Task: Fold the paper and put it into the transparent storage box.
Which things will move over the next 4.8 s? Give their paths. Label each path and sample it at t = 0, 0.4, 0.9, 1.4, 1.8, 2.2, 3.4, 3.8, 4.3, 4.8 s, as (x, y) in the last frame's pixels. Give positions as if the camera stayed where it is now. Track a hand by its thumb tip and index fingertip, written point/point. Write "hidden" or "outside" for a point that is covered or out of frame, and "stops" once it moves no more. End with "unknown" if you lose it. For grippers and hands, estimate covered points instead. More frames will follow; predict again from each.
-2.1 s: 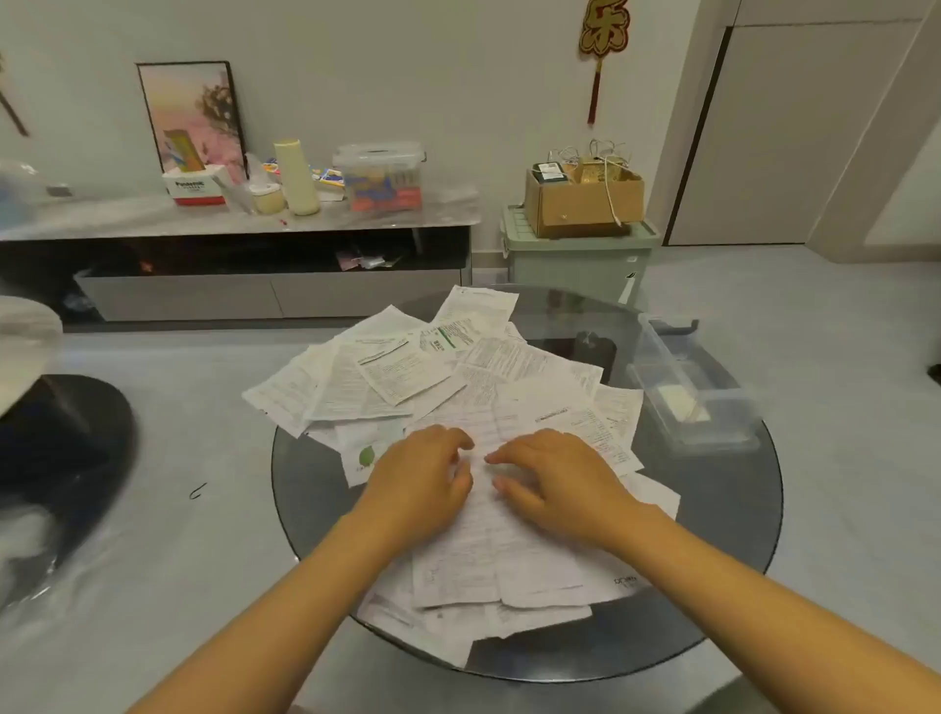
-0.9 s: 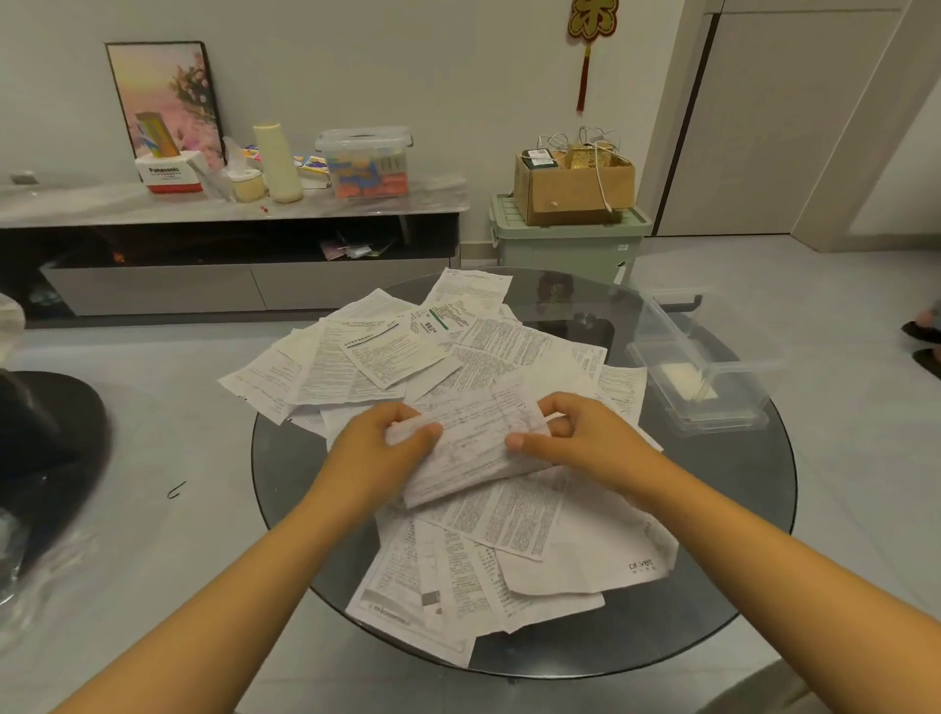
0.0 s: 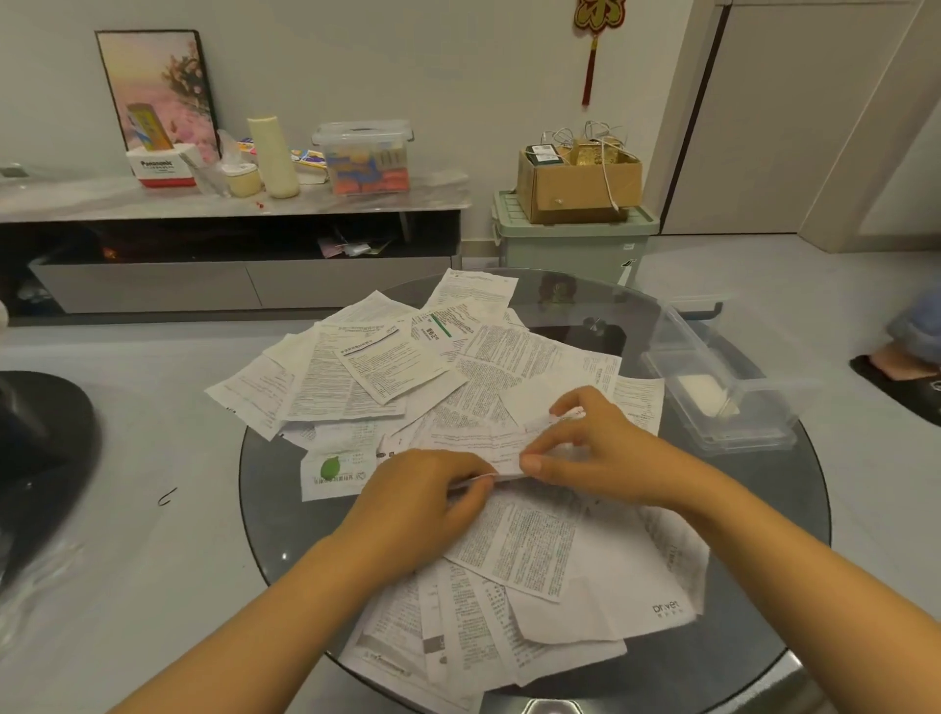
white leaflet with faint print: (478, 450) (506, 478) (528, 487) (534, 505) (507, 472) (501, 487) (492, 461) (492, 462) (559, 450) (727, 461)
left hand: (496, 472)/(509, 471) (480, 471)/(477, 422) (533, 517)/(523, 474) (544, 526)/(543, 498) (504, 476)/(512, 466) (497, 492)/(502, 448) (481, 459)/(488, 437) (497, 459)/(495, 445) (548, 455)/(554, 452) (713, 454)/(720, 452)
right hand: (514, 466)/(515, 462) (538, 485)/(566, 470) (552, 494)/(538, 460) (539, 476)/(530, 488) (516, 470)/(531, 472) (514, 481)/(518, 461) (496, 449)/(486, 426) (489, 458)/(481, 450) (573, 454)/(569, 456) (737, 452)/(739, 450)

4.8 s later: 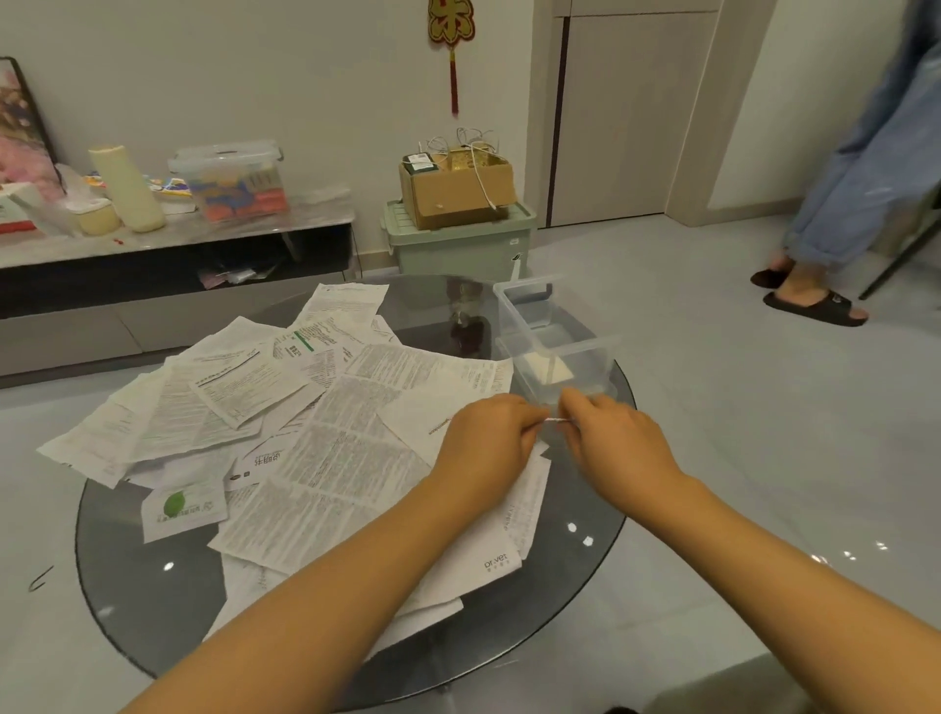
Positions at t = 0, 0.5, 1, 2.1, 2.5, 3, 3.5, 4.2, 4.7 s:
white leaflet with faint print: (554, 420) (528, 380) (548, 391) (514, 386) stops
small white leaflet with bold black title: (425, 415) (425, 415) (425, 415) (434, 442) (427, 442) (427, 453) (426, 455) (432, 449) (428, 456)
left hand: (539, 416)/(551, 413) (514, 385)/(534, 377) (531, 411)/(542, 387) (453, 473)/(456, 465) (425, 451)/(407, 451) (413, 472)/(421, 444) (402, 446)/(411, 458) (418, 456)/(423, 448) (445, 467)/(406, 481)
right hand: (561, 411)/(567, 409) (531, 387)/(521, 383) (563, 395)/(542, 376) (469, 492)/(461, 452) (450, 426)/(455, 422) (436, 458)/(423, 428) (440, 458)/(436, 452) (448, 449)/(439, 440) (438, 445)/(411, 430)

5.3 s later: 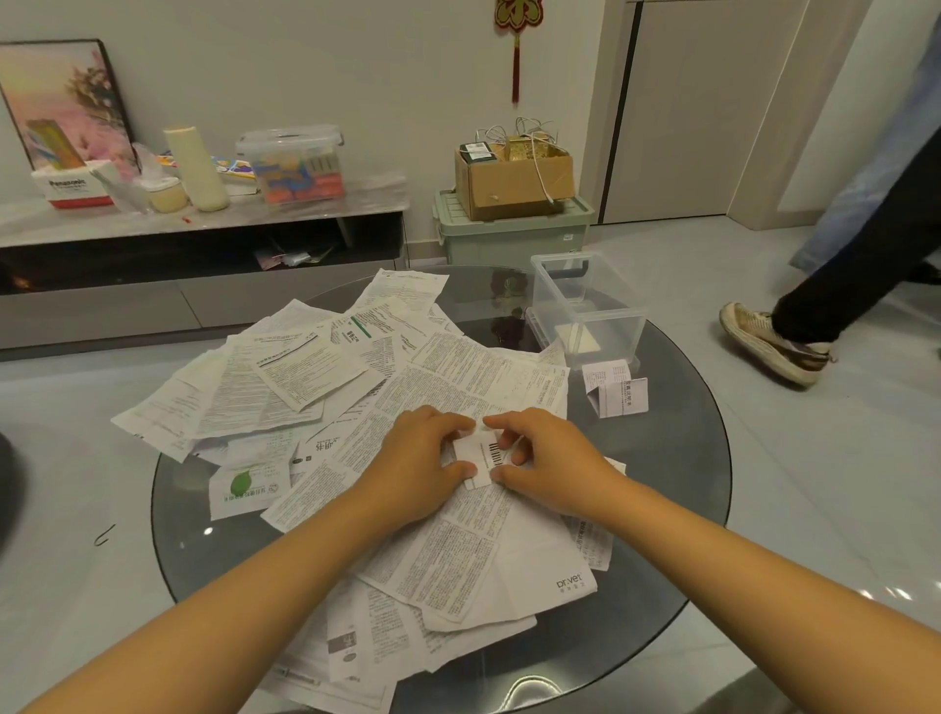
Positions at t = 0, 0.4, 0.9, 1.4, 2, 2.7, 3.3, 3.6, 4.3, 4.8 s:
white leaflet with faint print: (616, 390) (616, 390) (616, 390) (652, 382) (647, 388) (646, 401) (597, 372) (594, 377) (578, 372) (563, 369)
small white leaflet with bold black title: (481, 453) (496, 434) (579, 402) (612, 378) (611, 389) (612, 394) (572, 366) (580, 367) (576, 367) (567, 371)
left hand: (476, 460)/(475, 415) (491, 428)/(491, 423) (566, 408)/(562, 406) (611, 391)/(588, 367) (586, 389)/(596, 378) (585, 395)/(601, 383) (538, 368)/(548, 361) (560, 365)/(579, 376) (551, 379)/(559, 377) (548, 388)/(538, 360)
right hand: (486, 466)/(480, 411) (505, 428)/(513, 432) (595, 383)/(588, 388) (633, 386)/(633, 382) (624, 385)/(629, 382) (621, 397)/(626, 386) (587, 379)/(589, 365) (589, 370)/(592, 362) (584, 375)/(598, 372) (575, 379)/(588, 376)

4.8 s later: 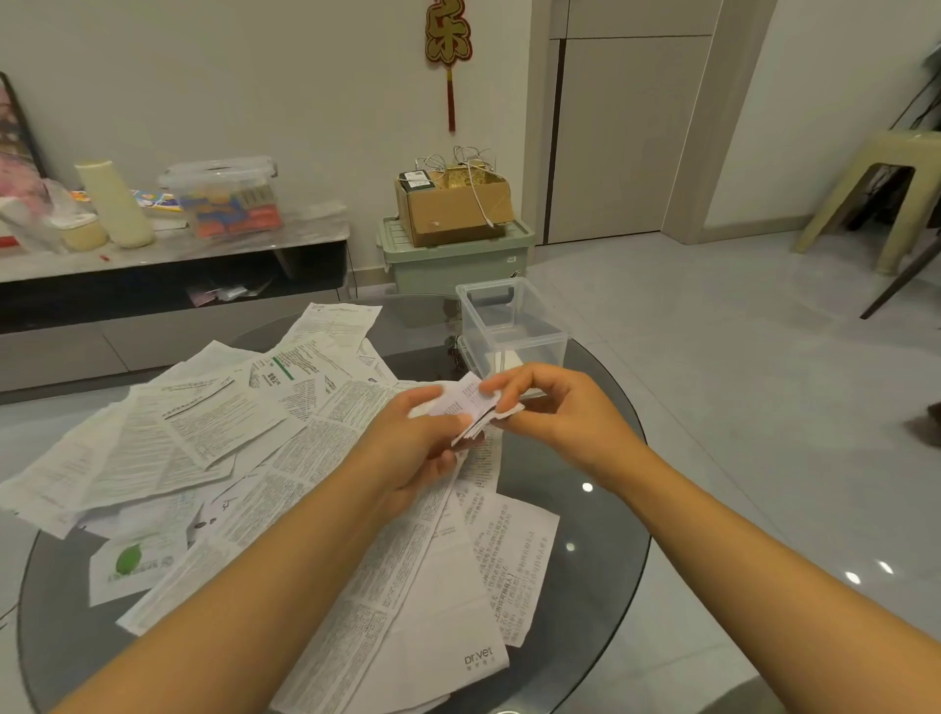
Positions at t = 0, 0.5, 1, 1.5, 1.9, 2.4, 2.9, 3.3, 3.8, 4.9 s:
white leaflet with faint print: (460, 412) (485, 436) (502, 450) (536, 447) (533, 442) (527, 443) (513, 461) (498, 481) stops
small white leaflet with bold black title: (481, 408) (497, 411) (500, 428) (531, 433) (529, 426) (525, 423) (526, 437) (527, 449) stops
long densely printed leaflet with blue dot: (294, 478) (294, 478) (294, 478) (294, 478) (294, 478) (294, 478) (302, 564) (319, 517) (297, 534) (305, 522)
left hand: (465, 425)/(457, 396) (479, 416)/(500, 417) (487, 424)/(488, 424) (527, 456)/(543, 442) (535, 467)/(543, 426) (483, 435)/(494, 408) (351, 614)/(394, 498) (428, 573)/(414, 465) (359, 642)/(400, 510) (305, 509)/(309, 488)
right hand: (489, 415)/(499, 412) (494, 425)/(509, 401) (501, 424)/(502, 424) (543, 422)/(537, 415) (546, 430)/(532, 428) (521, 430)/(512, 406) (465, 484)/(462, 457) (415, 558)/(399, 510) (419, 616)/(384, 526) (442, 434)/(419, 428)

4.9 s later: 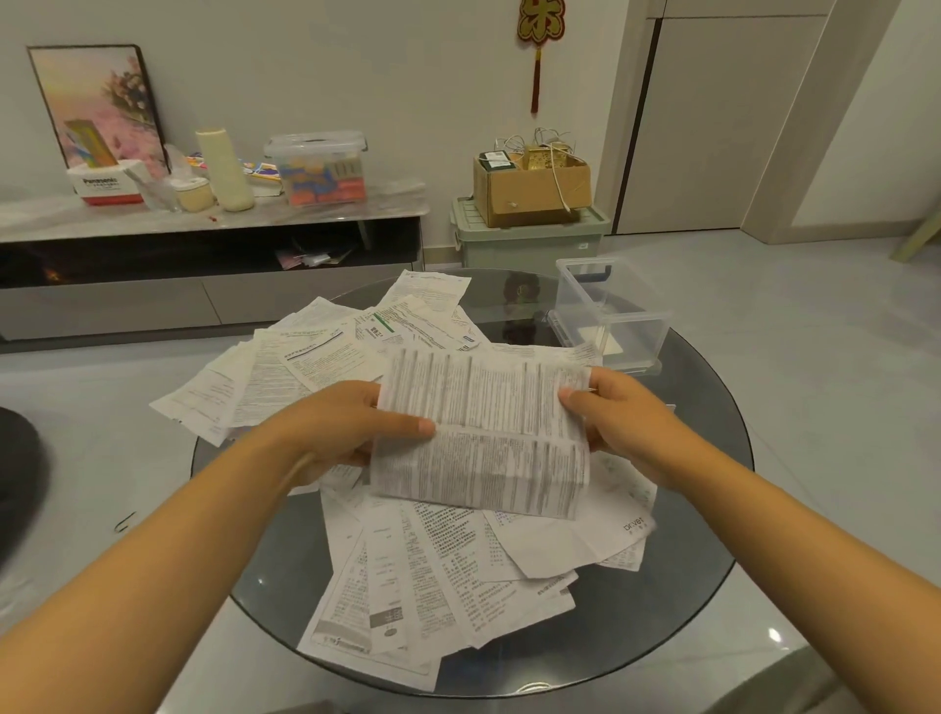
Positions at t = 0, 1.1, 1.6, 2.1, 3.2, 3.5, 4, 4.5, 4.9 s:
long densely printed leaflet with blue dot: (482, 433) (480, 450) (489, 438) (504, 458) (467, 426) (464, 424) (477, 437) (467, 442) (475, 448)
left hand: (440, 438)/(434, 424) (467, 502)/(479, 440) (428, 421)/(433, 420) (455, 459)/(461, 433) (470, 441)/(431, 347) (477, 447)/(471, 401) (470, 425)/(467, 445) (462, 442)/(471, 416) (483, 453)/(478, 429)
right hand: (557, 389)/(533, 383) (499, 513)/(488, 453) (546, 408)/(542, 409) (537, 451)/(528, 441) (484, 452)/(470, 424) (473, 444)/(465, 428) (494, 412)/(493, 410) (483, 433)/(473, 416) (472, 445)/(465, 417)

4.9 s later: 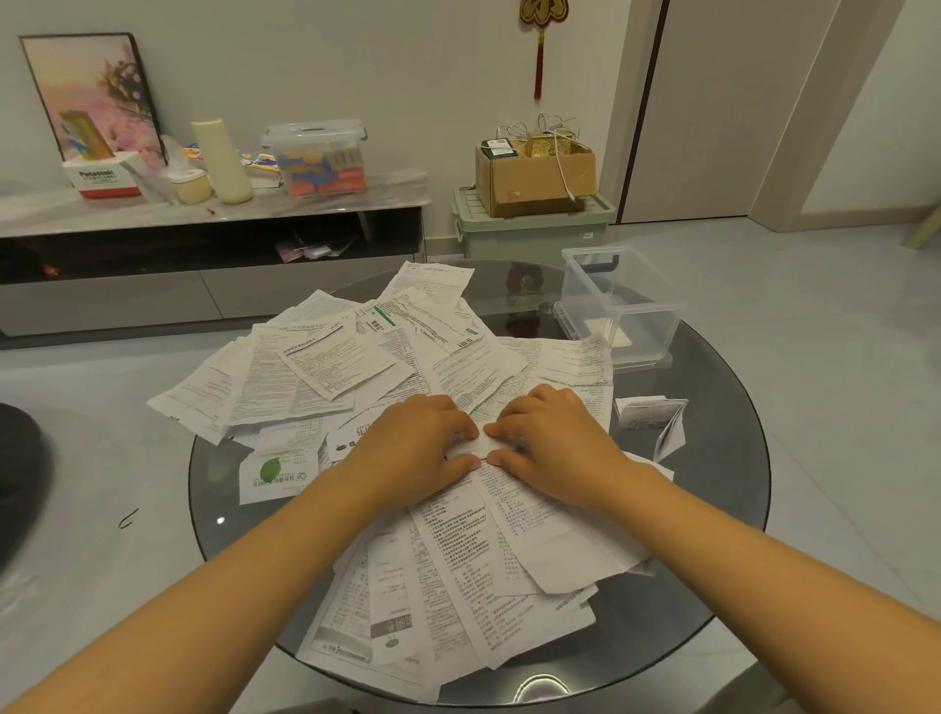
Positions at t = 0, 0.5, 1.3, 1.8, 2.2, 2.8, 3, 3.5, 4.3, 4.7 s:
white leaflet with faint print: (654, 424) (654, 424) (654, 424) (654, 424) (676, 421) (664, 428) (672, 426) (673, 405) (687, 386) (687, 386)
small white leaflet with bold black title: (643, 409) (643, 409) (643, 409) (643, 409) (668, 407) (654, 422) (663, 419) (669, 400) (685, 380) (685, 380)
long densely printed leaflet with blue dot: (481, 445) (561, 375) (685, 379) (697, 364) (712, 368) (673, 397) (682, 404) (682, 388) (685, 373) (685, 373)
white Dr.vet leaflet with purple stripe: (556, 515) (556, 515) (556, 515) (556, 515) (556, 515) (556, 515) (556, 515) (556, 515) (556, 515) (580, 495)
left hand: (489, 450)/(484, 425) (539, 360)/(544, 351) (635, 371)/(648, 365) (652, 397)/(661, 377) (680, 437)/(675, 396) (648, 408)/(629, 354) (648, 423)/(649, 397) (640, 407)/(643, 398) (629, 377)/(643, 350) (561, 478)/(547, 416)
right hand: (478, 442)/(470, 412) (572, 370)/(557, 369) (680, 372)/(657, 367) (709, 360)/(685, 360) (717, 364)/(696, 362) (676, 405)/(660, 397) (673, 418)/(659, 407) (664, 399)/(663, 399) (649, 385)/(640, 364) (603, 418)/(586, 403)

